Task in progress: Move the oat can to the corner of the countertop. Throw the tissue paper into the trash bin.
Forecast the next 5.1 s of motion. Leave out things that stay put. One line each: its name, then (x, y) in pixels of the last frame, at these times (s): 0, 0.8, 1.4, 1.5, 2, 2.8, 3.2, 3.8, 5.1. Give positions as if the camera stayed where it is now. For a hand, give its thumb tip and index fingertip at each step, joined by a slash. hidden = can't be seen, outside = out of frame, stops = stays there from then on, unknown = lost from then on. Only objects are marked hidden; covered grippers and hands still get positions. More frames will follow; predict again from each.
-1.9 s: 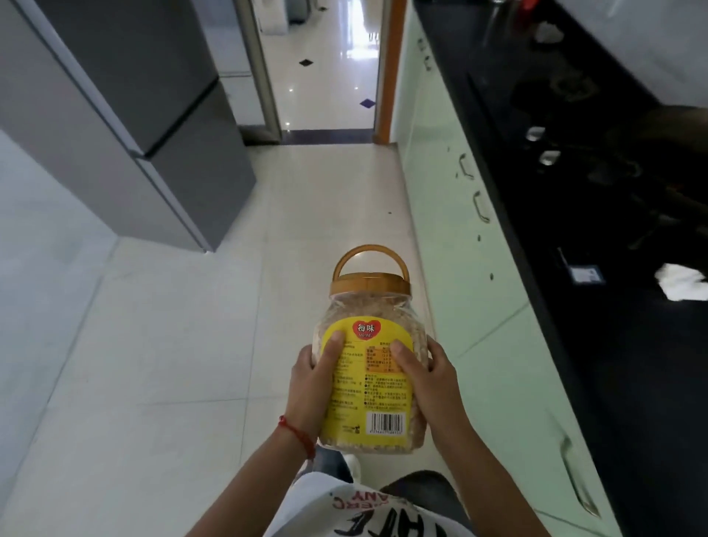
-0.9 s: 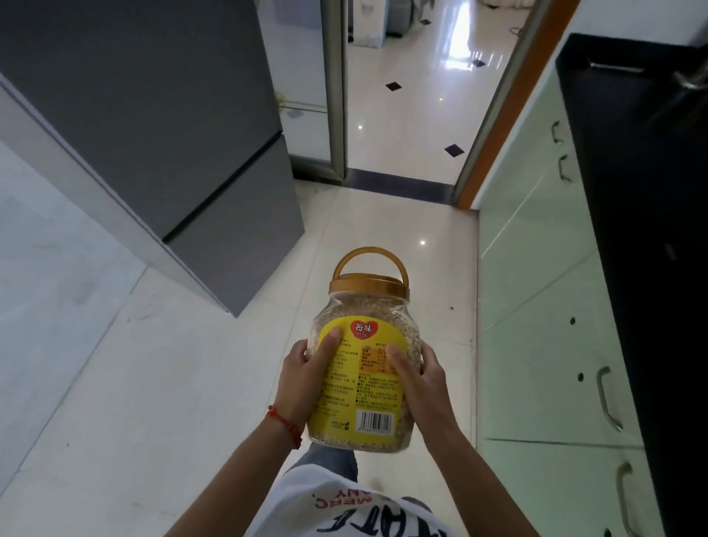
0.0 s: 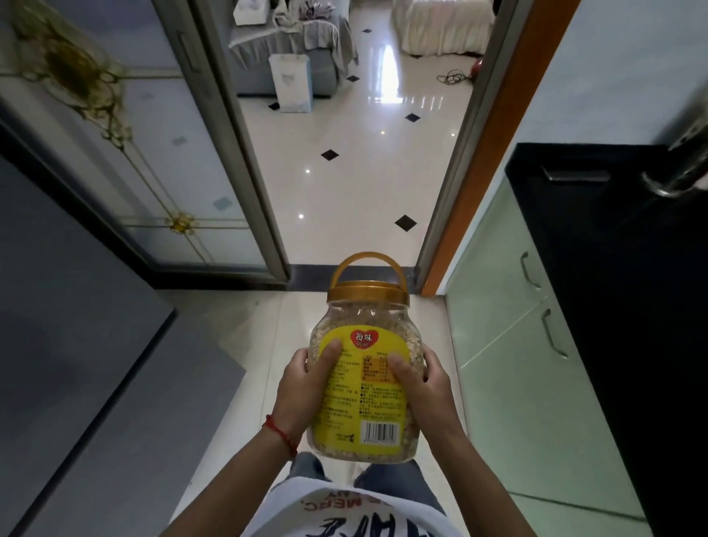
oat jar with yellow label and gold lid: (366, 376) (470, 197) (589, 216) (609, 217) (664, 199) outside outside outside hidden
left hand: (341, 345)/(335, 348) (474, 160)/(458, 183) (610, 186)/(580, 209) (622, 193)/(595, 210) (676, 179)/(653, 193) (684, 189)/(698, 176) outside/(705, 176) (700, 177)/(688, 176) (501, 413)/(499, 406)
right hand: (386, 360)/(395, 337) (493, 185)/(502, 197) (620, 200)/(626, 229) (646, 196)/(646, 227) (682, 194)/(705, 207) (703, 201)/outside outside outside (336, 417)/(338, 415)

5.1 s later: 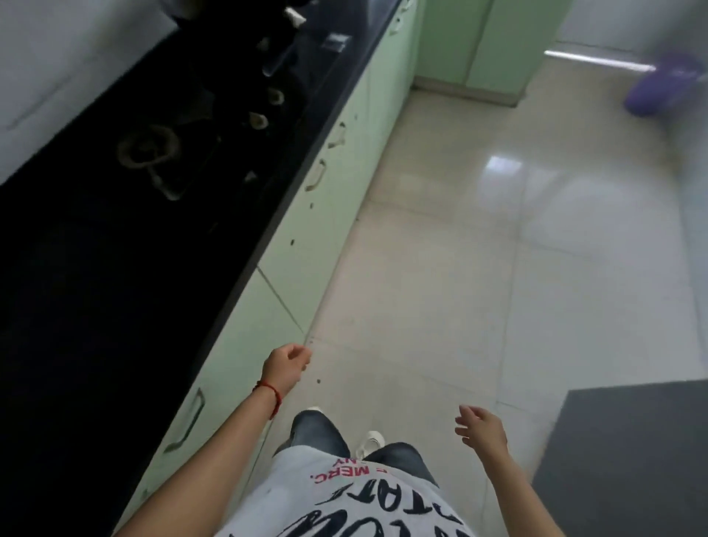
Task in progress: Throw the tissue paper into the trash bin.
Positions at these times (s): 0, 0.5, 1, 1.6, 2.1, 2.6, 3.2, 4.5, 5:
crumpled white tissue: (294, 17) (294, 17) (294, 17) (294, 17) (294, 17) (294, 17) (294, 17) (291, 28) outside
left hand: (310, 353)/(312, 358) (348, 294)/(349, 297) (431, 175)/(433, 173) (455, 123)/(457, 124) (459, 59)/(462, 53) (445, 48)/(445, 53) (445, 83)/(449, 86) (356, 38)/(341, 44) (357, 33)/(345, 38)
right hand: (460, 407)/(455, 410) (507, 302)/(502, 307) (549, 233)/(545, 239) (574, 112)/(570, 118) (557, 61)/(555, 68) (514, 28)/(513, 33) (442, 28)/(444, 27) (299, 24)/(287, 23) outside

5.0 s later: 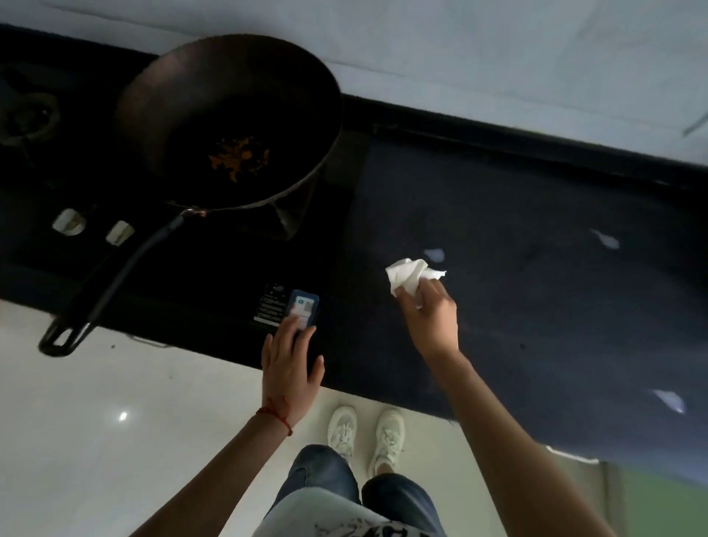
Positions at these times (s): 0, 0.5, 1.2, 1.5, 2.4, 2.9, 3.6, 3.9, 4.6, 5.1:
crumpled white tissue: (413, 276) outside outside outside outside outside outside outside outside hidden
left hand: (320, 353)/(312, 328) (505, 439)/(499, 417) outside outside outside outside outside outside outside outside
right hand: (401, 288)/(417, 306) outside outside outside outside unknown

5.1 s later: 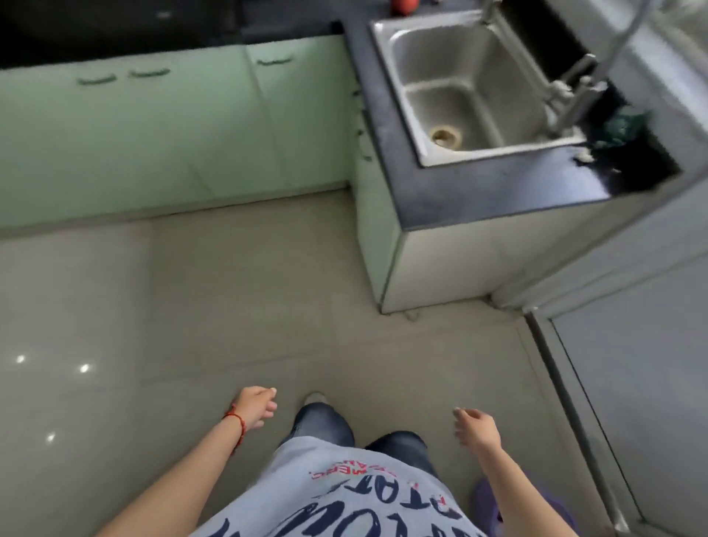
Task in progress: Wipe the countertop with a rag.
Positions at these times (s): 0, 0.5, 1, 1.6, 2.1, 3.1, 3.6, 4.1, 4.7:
left hand: (274, 391)/(277, 397) (175, 398)/(180, 402) (97, 379)/(107, 372) outside outside outside outside outside outside
right hand: (453, 415)/(456, 424) (336, 329)/(334, 332) (232, 249)/(228, 249) (62, 229)/(62, 230) outside outside outside outside outside

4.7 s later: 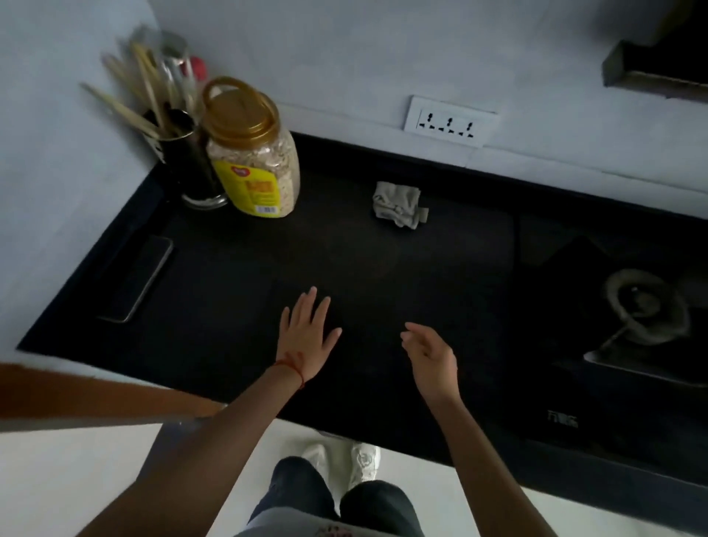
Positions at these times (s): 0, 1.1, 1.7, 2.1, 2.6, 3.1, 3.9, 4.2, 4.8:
gray rag: (399, 206) (386, 212) (477, 441) outside outside outside outside outside outside
left hand: (338, 325)/(326, 294) (335, 328)/(325, 304) (391, 366)/(388, 350) outside outside outside outside outside outside
right hand: (408, 334)/(406, 320) (391, 223)/(395, 203) (473, 454)/(484, 437) outside outside outside outside outside outside

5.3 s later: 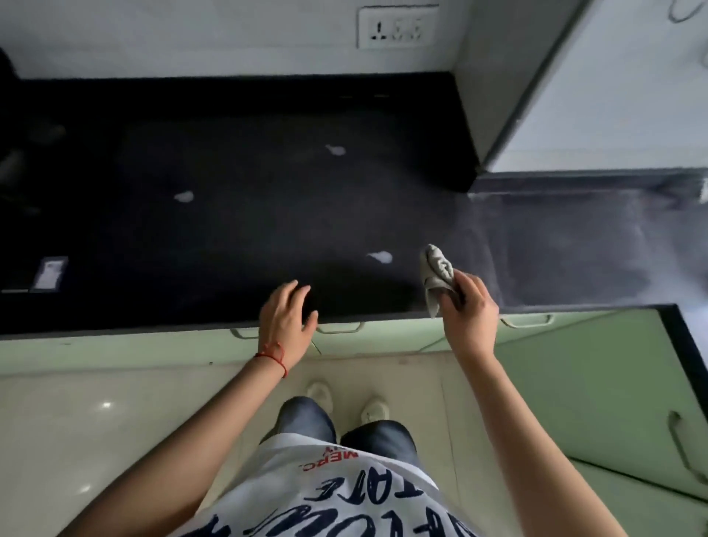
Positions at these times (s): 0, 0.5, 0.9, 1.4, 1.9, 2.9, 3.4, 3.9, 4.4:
gray rag: (438, 278) (391, 255) (379, 260) (353, 250) (335, 144) (306, 142) (196, 190) (179, 187) (180, 181)
left hand: (314, 316)/(306, 297) (299, 296)/(290, 276) (298, 295)/(289, 271) (295, 288)/(286, 267) (280, 267)/(268, 249) (269, 264)/(256, 243) (199, 275)/(181, 267) stops
right hand: (444, 293)/(446, 274) (381, 278)/(378, 243) (373, 281)/(367, 254) (355, 267)/(341, 245) (336, 159)/(321, 140) (309, 160)/(291, 142) (208, 201)/(177, 189) (189, 201)/(161, 187) (191, 196)/(163, 180)

